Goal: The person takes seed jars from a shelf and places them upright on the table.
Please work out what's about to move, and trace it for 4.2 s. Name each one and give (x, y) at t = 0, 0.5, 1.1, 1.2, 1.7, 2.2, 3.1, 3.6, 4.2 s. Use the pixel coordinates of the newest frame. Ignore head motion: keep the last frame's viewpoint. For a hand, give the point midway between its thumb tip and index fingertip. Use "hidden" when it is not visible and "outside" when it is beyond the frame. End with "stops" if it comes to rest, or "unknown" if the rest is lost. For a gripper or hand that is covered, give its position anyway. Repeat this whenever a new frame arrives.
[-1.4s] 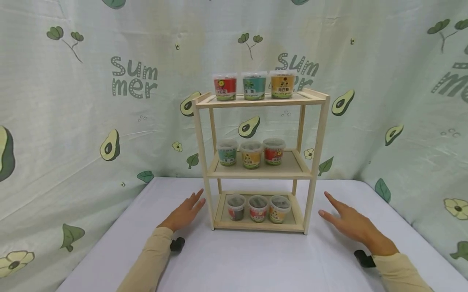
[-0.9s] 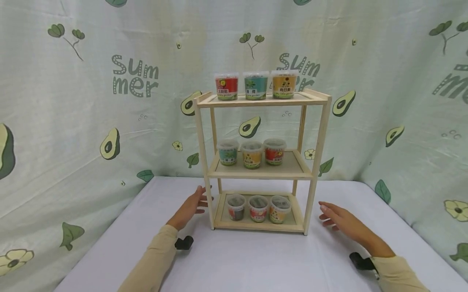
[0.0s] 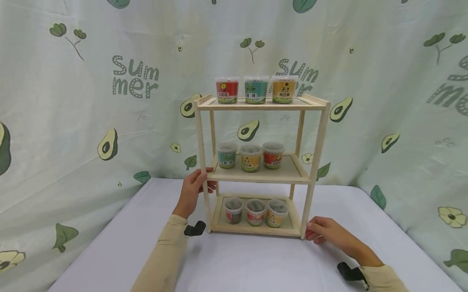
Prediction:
right hand: (311, 232) (309, 233) (299, 233) (298, 231) (292, 224) (288, 218) (284, 212) (281, 205) (279, 207)

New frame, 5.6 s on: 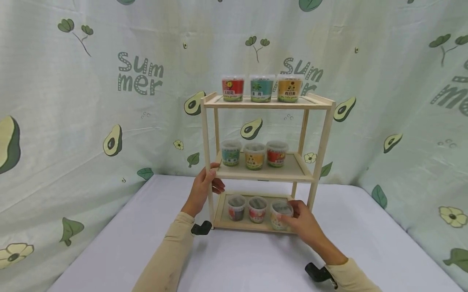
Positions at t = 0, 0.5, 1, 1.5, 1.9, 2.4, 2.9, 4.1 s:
seed jar with yellow label: (282, 216) (284, 217) (286, 218) (289, 220) (296, 220) (308, 220) (321, 225) (334, 234)
right hand: (286, 211) (289, 212) (291, 212) (295, 212) (303, 210) (315, 210) (329, 216) (343, 227)

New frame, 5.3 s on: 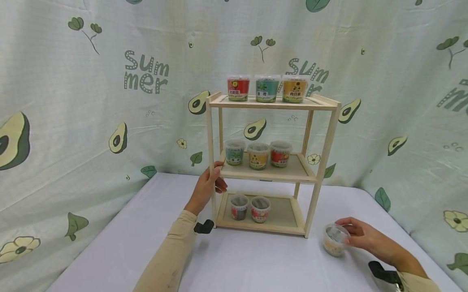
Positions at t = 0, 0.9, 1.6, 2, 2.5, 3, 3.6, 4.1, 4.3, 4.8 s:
right hand: (343, 232) (351, 215) (340, 214) (331, 215) (324, 217) (315, 221) (296, 223) (285, 216) (283, 214) (279, 208)

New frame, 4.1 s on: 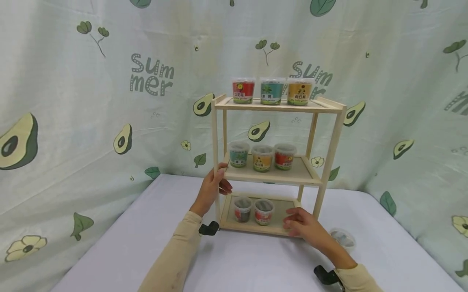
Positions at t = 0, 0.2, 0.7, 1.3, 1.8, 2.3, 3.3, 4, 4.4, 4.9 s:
right hand: (289, 219) (287, 217) (283, 211) (278, 211) (274, 209) (270, 208) (269, 211) (268, 212) (270, 212) (273, 212)

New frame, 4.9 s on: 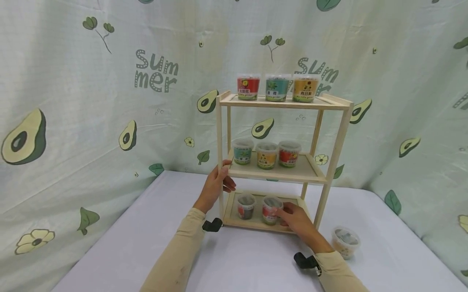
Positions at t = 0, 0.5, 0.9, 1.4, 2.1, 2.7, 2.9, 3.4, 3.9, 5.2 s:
seed jar with pink label: (272, 210) (277, 214) (280, 219) (284, 224) (291, 230) (297, 235) (298, 238) (300, 240) (303, 240) (310, 242)
right hand: (277, 210) (283, 214) (286, 220) (291, 224) (299, 231) (305, 233) (306, 235) (308, 236) (311, 236) (315, 237)

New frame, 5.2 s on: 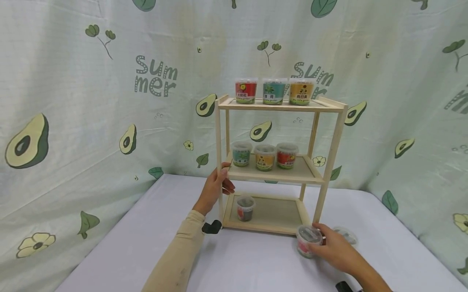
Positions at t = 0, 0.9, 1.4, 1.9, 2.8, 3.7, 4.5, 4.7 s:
right hand: (313, 237) (315, 238) (319, 231) (319, 228) (299, 221) (269, 211) (257, 205) (255, 204)

